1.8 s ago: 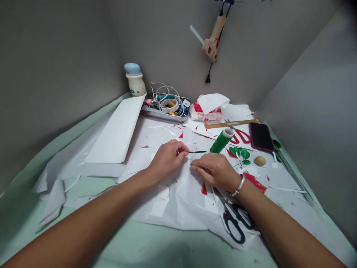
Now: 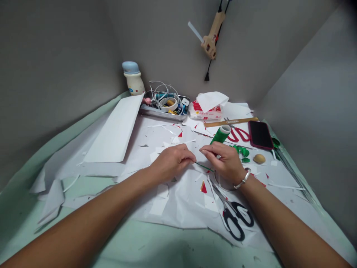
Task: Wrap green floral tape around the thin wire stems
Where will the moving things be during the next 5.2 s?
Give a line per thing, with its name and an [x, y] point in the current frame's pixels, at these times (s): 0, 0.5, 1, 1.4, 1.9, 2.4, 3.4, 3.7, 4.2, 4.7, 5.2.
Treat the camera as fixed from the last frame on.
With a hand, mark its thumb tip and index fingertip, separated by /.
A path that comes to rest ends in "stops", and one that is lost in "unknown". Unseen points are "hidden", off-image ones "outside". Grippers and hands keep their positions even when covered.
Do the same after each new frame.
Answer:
thin green-wrapped wire stem: [204, 166] [195, 151] [205, 151] [202, 167] [196, 150] [201, 167] [192, 155] [206, 161] [200, 164] [197, 151] [205, 153]
green thread spool: [221, 136] [219, 137] [220, 136] [220, 136] [219, 139] [230, 138] [229, 139] [230, 137] [228, 138] [225, 140] [225, 138]
left hand: [190, 161]/[197, 163] [185, 151]/[188, 153] [193, 152]/[194, 152] [190, 162]/[196, 164] [185, 150]/[188, 152] [190, 162]/[194, 164] [185, 154]/[189, 155] [193, 159]/[196, 160] [189, 160]/[193, 163] [185, 151]/[189, 153] [192, 153]/[194, 154]
right hand: [205, 153]/[200, 154] [195, 165]/[191, 166] [198, 159]/[193, 161] [202, 155]/[198, 156] [195, 166]/[191, 167] [202, 154]/[198, 156] [197, 164]/[192, 163] [203, 152]/[199, 153] [202, 156]/[197, 157] [194, 168]/[190, 168] [199, 158]/[194, 159]

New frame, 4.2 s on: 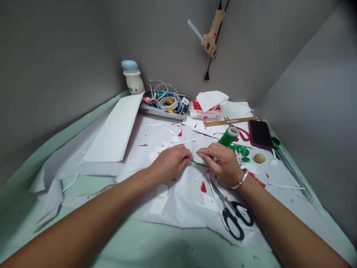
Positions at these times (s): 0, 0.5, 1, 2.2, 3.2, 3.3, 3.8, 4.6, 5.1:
thin green-wrapped wire stem: [200, 164] [197, 150] [204, 152] [203, 167] [200, 147] [198, 147] [192, 154] [199, 150] [207, 155]
left hand: [189, 159]/[193, 162] [185, 150]/[188, 153] [192, 153]/[194, 154] [191, 162]/[196, 164] [189, 150]/[190, 150] [187, 149]/[188, 149] [184, 154]/[188, 156] [187, 151]/[190, 152] [194, 156]/[195, 158]
right hand: [201, 155]/[196, 156] [194, 168]/[190, 167] [198, 157]/[193, 159] [202, 154]/[198, 155] [196, 162]/[191, 163] [193, 166]/[190, 167] [199, 158]/[196, 159] [194, 168]/[190, 168] [200, 157]/[195, 157]

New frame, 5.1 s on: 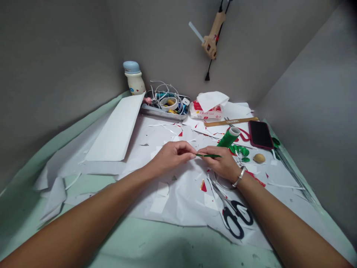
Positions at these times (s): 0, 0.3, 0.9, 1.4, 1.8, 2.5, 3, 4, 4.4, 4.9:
thin green-wrapped wire stem: [207, 155] [196, 152] [204, 149] [206, 164] [196, 150] [196, 150] [192, 153] [202, 146] stops
left hand: [195, 156]/[196, 157] [186, 152]/[190, 154] [193, 151]/[193, 151] [194, 160]/[197, 163] [186, 151]/[189, 152] [186, 151]/[190, 152] [184, 152]/[189, 155] [192, 150]/[191, 150] [193, 153]/[193, 153] [194, 152]/[195, 151]
right hand: [201, 156]/[196, 157] [196, 164]/[192, 163] [199, 158]/[194, 160] [203, 151]/[199, 153] [195, 164]/[191, 164] [195, 165]/[191, 165] [198, 159]/[194, 160] [195, 160]/[194, 143] [194, 158]/[191, 149] [195, 152]/[194, 151]

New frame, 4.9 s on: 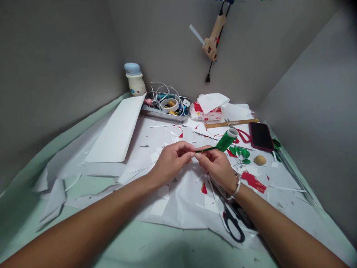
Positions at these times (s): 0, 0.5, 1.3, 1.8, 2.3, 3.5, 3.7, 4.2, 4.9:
thin green-wrapped wire stem: [205, 150] [206, 149] [205, 147] [202, 146] [199, 162] [212, 168] [203, 143] [208, 173] [210, 176]
left hand: [195, 154]/[196, 153] [195, 155]/[199, 152] [194, 153]/[194, 152] [191, 152]/[194, 152] [191, 161]/[197, 163] [197, 165]/[203, 167] [189, 148]/[192, 149] [194, 170]/[201, 172] [195, 171]/[201, 174]
right hand: [196, 154]/[195, 153] [197, 153]/[199, 160] [197, 152]/[201, 162] [195, 158]/[190, 159] [203, 157]/[198, 158] [206, 150]/[203, 152] [198, 163]/[193, 165] [205, 152]/[202, 154] [206, 153]/[203, 154]

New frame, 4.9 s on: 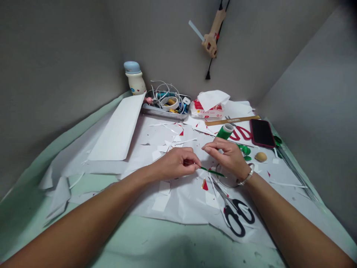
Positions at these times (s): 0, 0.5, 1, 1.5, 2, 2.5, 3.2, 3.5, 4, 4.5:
thin green-wrapped wire stem: [211, 171] [194, 154] [202, 145] [213, 171] [195, 156] [200, 142] [201, 142] [205, 164] [198, 144] [210, 150]
green thread spool: [224, 133] [221, 136] [221, 135] [221, 133] [220, 135] [219, 136] [218, 137] [218, 134] [217, 137] [218, 133]
left hand: [195, 167]/[202, 170] [188, 155]/[192, 157] [192, 148]/[194, 150] [197, 165]/[204, 168] [190, 157]/[193, 160] [188, 145]/[190, 147] [189, 145]/[192, 147] [192, 162]/[198, 165] [187, 148]/[190, 150] [195, 151]/[198, 154]
right hand: [206, 149]/[203, 151] [199, 160]/[195, 161] [200, 158]/[196, 161] [205, 150]/[202, 152] [202, 158]/[197, 159] [199, 162]/[195, 164] [198, 162]/[195, 164] [204, 153]/[200, 154] [198, 163]/[194, 163] [202, 154]/[199, 157]

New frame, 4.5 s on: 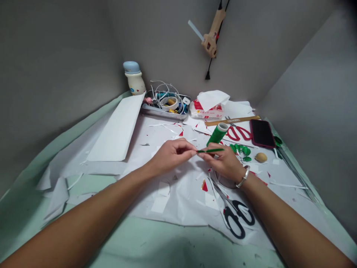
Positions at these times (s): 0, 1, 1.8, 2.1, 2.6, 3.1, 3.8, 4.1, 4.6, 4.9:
thin green-wrapped wire stem: [209, 151] [196, 147] [196, 158] [212, 157] [203, 166] [196, 143] [197, 142] [207, 171] [194, 142] [207, 173]
left hand: [195, 152]/[197, 155] [186, 151]/[188, 153] [190, 159]/[193, 161] [196, 156]/[200, 159] [191, 164]/[195, 167] [185, 147]/[187, 149] [186, 145]/[187, 147] [194, 166]/[199, 169] [184, 146]/[186, 148] [194, 166]/[199, 170]
right hand: [202, 155]/[198, 158] [199, 161]/[195, 162] [202, 157]/[198, 158] [203, 154]/[200, 156] [204, 154]/[200, 154] [197, 164]/[194, 164] [196, 165]/[193, 166] [204, 153]/[201, 154] [197, 162]/[194, 163] [203, 152]/[199, 153]

